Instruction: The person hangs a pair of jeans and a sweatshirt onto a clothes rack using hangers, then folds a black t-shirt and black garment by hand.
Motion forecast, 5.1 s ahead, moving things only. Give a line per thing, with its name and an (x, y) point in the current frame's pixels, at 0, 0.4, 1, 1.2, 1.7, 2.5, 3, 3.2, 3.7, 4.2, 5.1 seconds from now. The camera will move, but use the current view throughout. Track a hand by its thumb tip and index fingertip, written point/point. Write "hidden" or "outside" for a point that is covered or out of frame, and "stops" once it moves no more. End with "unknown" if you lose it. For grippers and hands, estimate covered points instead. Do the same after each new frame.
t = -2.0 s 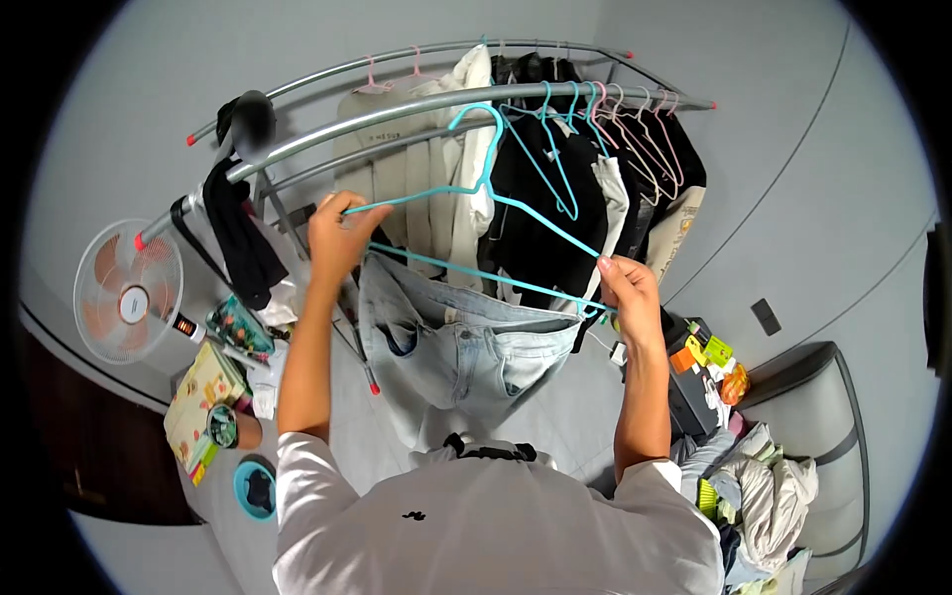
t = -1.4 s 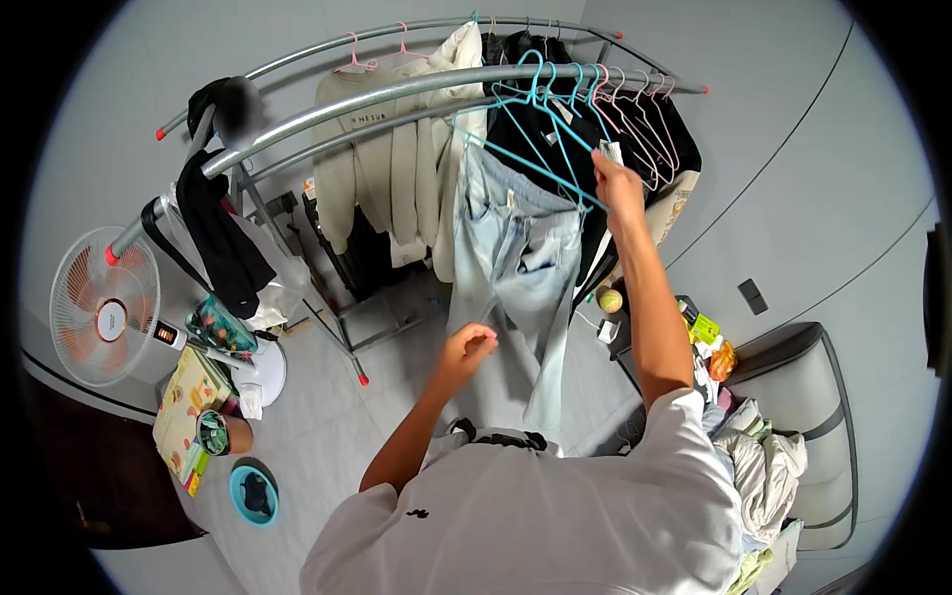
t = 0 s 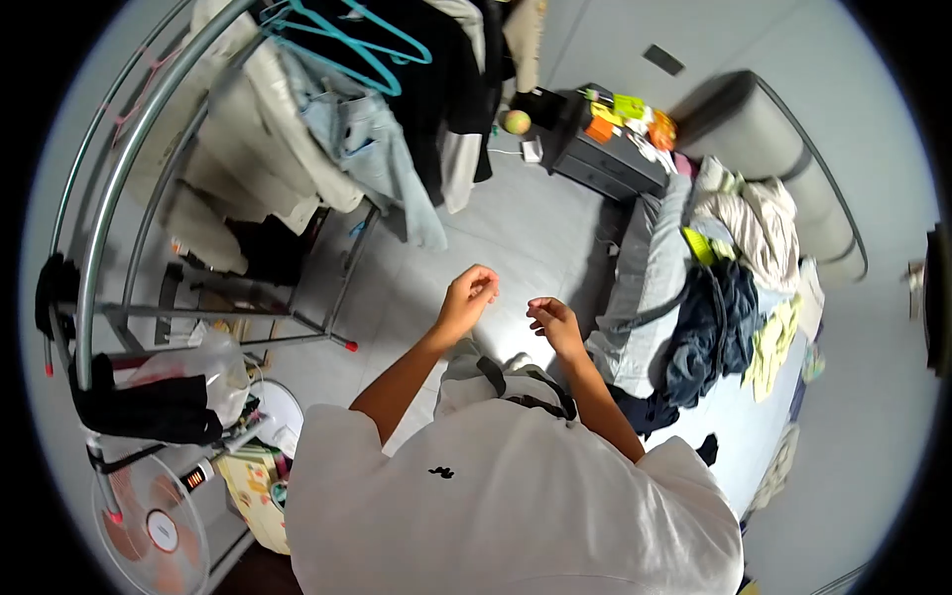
light grey sweatshirt: hidden (612, 454) (612, 454) (612, 454) (608, 461) (614, 510) (649, 482) (644, 439) (663, 460) (693, 442) (692, 435)
left hand: (496, 282)/(497, 284) (598, 361)/(597, 359) (647, 484)/(647, 483) (651, 490)/(650, 489) (640, 447)/(640, 442) (687, 501)/(681, 513) (709, 463)/(703, 470) (689, 464)/(678, 461) (714, 482)/(698, 480) (761, 423)/(758, 414) (758, 410)/(754, 413)
right hand: (535, 309)/(531, 305) (601, 382)/(598, 377) (648, 501)/(647, 497) (644, 501)/(642, 498) (655, 487)/(653, 484) (656, 506)/(659, 496) (696, 511)/(695, 501) (694, 469)/(690, 460) (696, 510)/(691, 499) (715, 507)/(714, 498) (715, 500)/(714, 493)

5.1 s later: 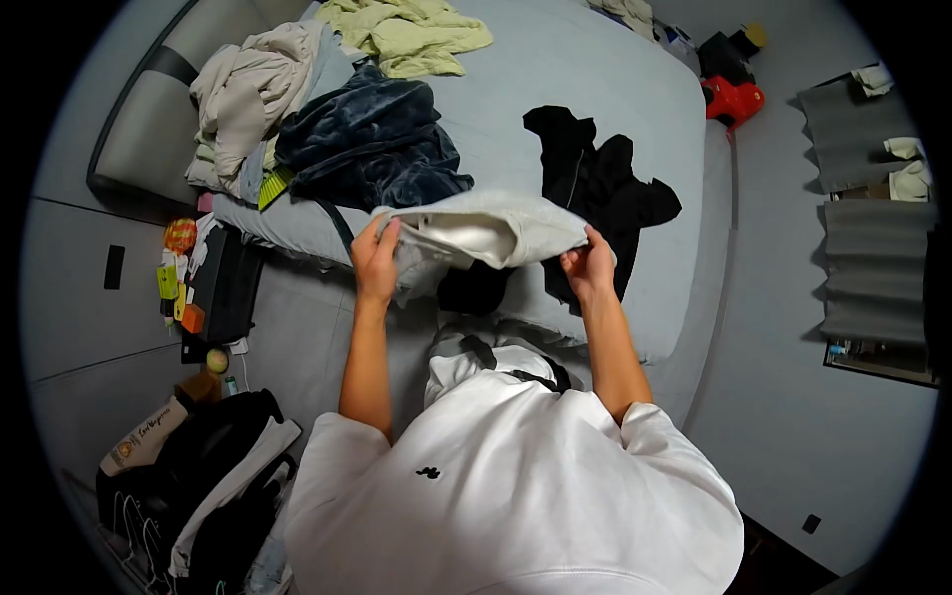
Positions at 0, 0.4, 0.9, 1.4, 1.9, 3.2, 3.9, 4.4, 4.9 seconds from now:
teal plastic hanger: outside outside outside outside outside outside outside outside (201, 568)
light grey sweatshirt: (483, 231) (409, 395) (382, 562) outside outside outside outside outside outside
left hand: (393, 223)/(403, 220) (330, 530)/(335, 502) (345, 570)/(351, 557) outside outside outside outside outside outside
right hand: (588, 226)/(575, 226) (501, 275)/(498, 286) (421, 468)/(397, 452) (392, 563)/(370, 554) outside outside outside outside (232, 541)/(229, 533)

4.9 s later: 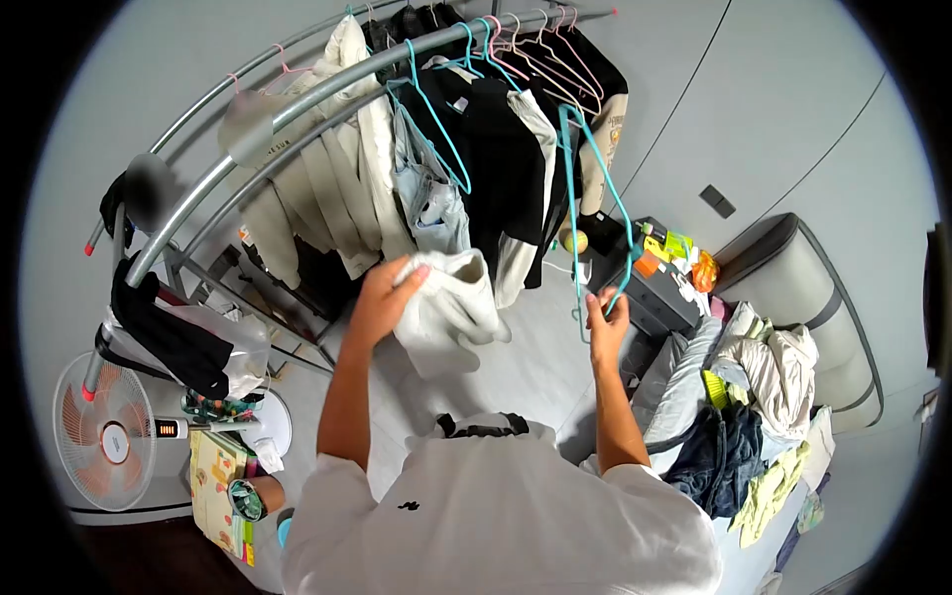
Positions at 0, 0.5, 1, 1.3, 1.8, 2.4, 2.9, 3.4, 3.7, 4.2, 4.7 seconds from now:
teal plastic hanger: (595, 216) (546, 302) (510, 285) (514, 287) (457, 261) (411, 269) (379, 295) (429, 256) (427, 254) (391, 134) (390, 115)
light grey sweatshirt: (446, 309) (414, 308) (424, 317) (454, 321) (427, 338) (407, 332) (416, 335) (442, 325) (444, 322) (423, 253) (426, 216)
left hand: (426, 268)/(426, 271) (412, 256)/(400, 259) (417, 279)/(405, 263) (445, 291)/(426, 288) (420, 265)/(417, 262) (348, 262)/(345, 286) (353, 284)/(347, 303) (378, 283)/(352, 271) (337, 271)/(321, 276) (371, 314)/(365, 311) (408, 353)/(406, 352)
right hand: (591, 294)/(599, 297) (592, 299)/(584, 307) (534, 274)/(530, 280) (483, 255)/(487, 265) (470, 317)/(479, 301) (457, 340)/(472, 319) (463, 315)/(467, 291) (491, 287)/(518, 292) (513, 294)/(545, 298) (485, 198)/(501, 231) (444, 220)/(456, 218)

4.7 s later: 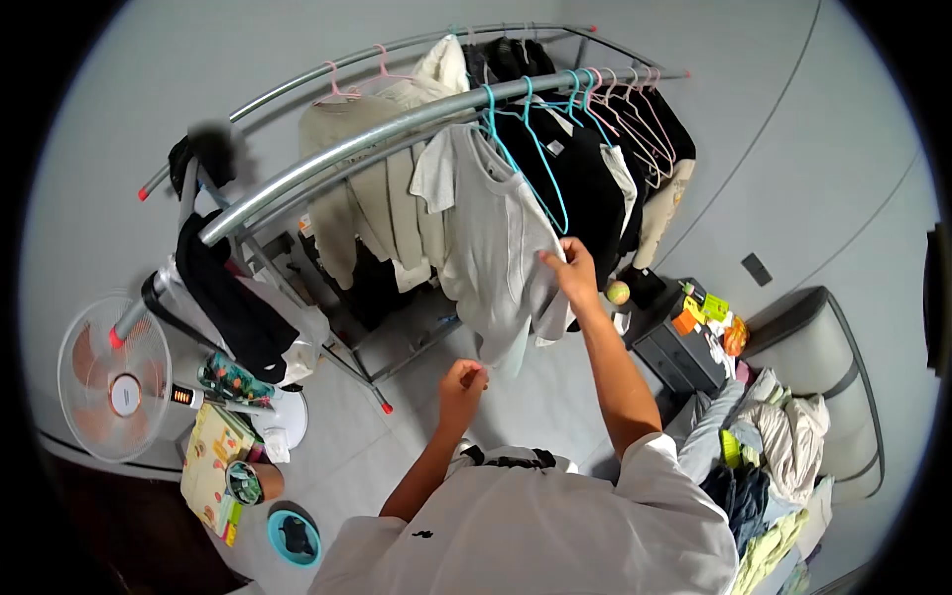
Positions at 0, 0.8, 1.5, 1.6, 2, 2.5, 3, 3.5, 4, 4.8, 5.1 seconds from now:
left hand: (482, 372)/(480, 371) (542, 437)/(540, 433) outside/(576, 592) outside outside outside outside outside outside outside outside
right hand: (542, 255)/(552, 255) (544, 482)/(548, 477) (594, 594)/(593, 591) outside outside outside outside outside outside outside outside

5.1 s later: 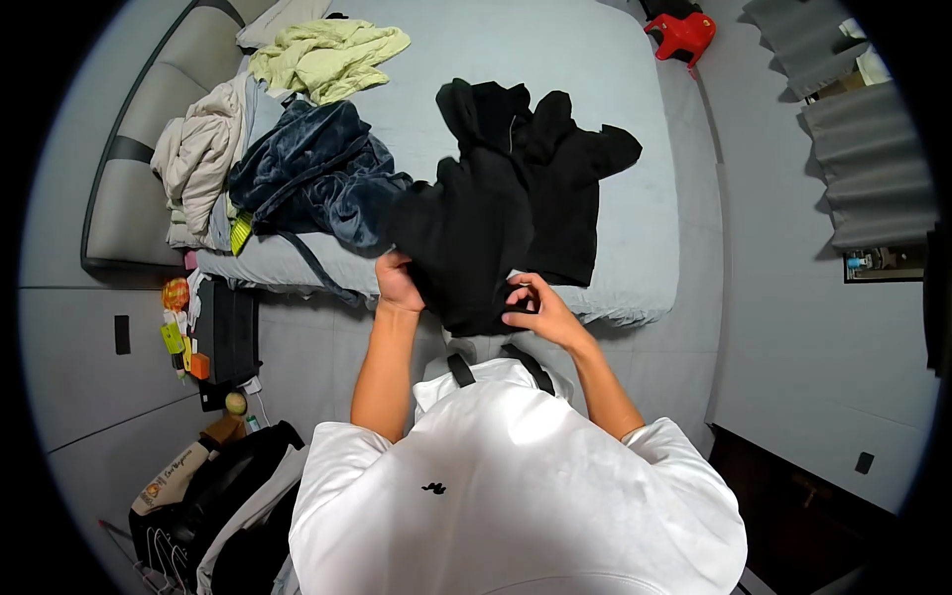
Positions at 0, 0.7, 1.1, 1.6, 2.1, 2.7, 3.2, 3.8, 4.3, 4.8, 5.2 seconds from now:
black t-shirt with blue print: (464, 245) (538, 210) (533, 224) (466, 222) (507, 229) (546, 209) (493, 195) (544, 206) (521, 195) (541, 210) (563, 223)
left hand: (404, 247)/(425, 224) (474, 215)/(474, 216) (462, 194)/(472, 185) (480, 194)/(487, 191) (448, 183)/(464, 180) (536, 179)/(531, 175) (453, 127)/(508, 116) (562, 231)/(551, 202) (504, 176)/(522, 165) (528, 186)/(514, 163) (562, 239)/(551, 207)
right hand: (506, 319)/(510, 283) (559, 254)/(558, 228) (607, 213)/(611, 210) (567, 224)/(569, 210) (578, 200)/(579, 191) (596, 166)/(586, 155) (557, 222)/(533, 222) (555, 158)/(546, 152) (563, 218)/(555, 199) (562, 183)/(564, 178) (604, 178)/(603, 163)

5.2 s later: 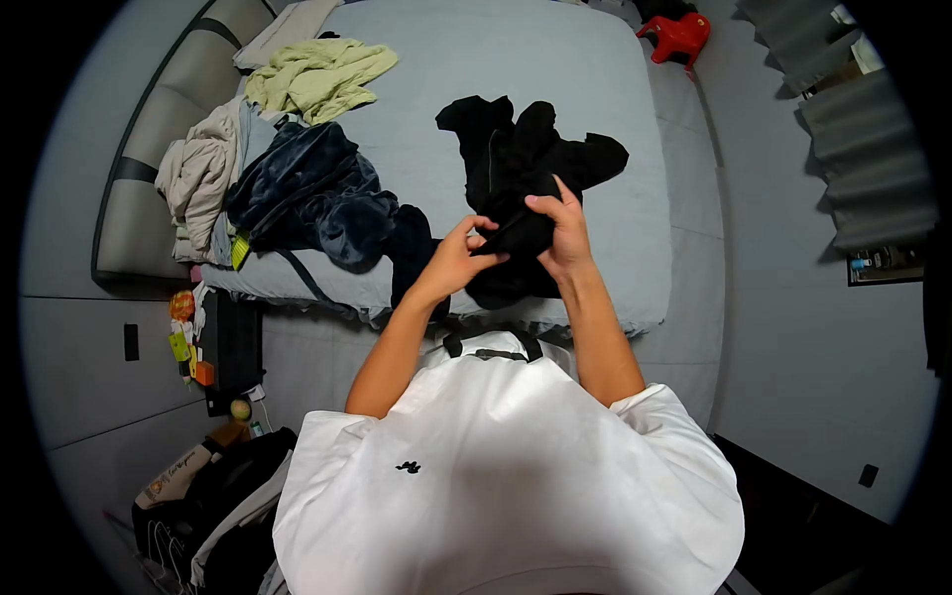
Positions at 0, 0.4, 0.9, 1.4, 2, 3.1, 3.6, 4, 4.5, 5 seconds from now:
black t-shirt with blue print: (513, 241) (510, 242) (491, 263) (538, 286) (456, 230) (485, 236) (502, 263) (519, 252) (498, 214) (514, 202)
left hand: (504, 258)/(495, 227) (453, 225)/(466, 233) (497, 209)/(510, 220) (541, 322)/(559, 326) (286, 229)/(297, 228) (300, 183)/(317, 185) (496, 231)/(482, 174) (449, 251)/(459, 233) (375, 202)/(377, 189) (340, 172)/(341, 139)
right hand: (530, 197)/(531, 181) (561, 196)/(563, 189) (495, 236)/(484, 234) (486, 202)/(471, 200) (615, 190)/(596, 182) (636, 236)/(649, 247) (476, 217)/(484, 211) (557, 174)/(576, 182) (620, 187)/(618, 183) (668, 199)/(665, 201)

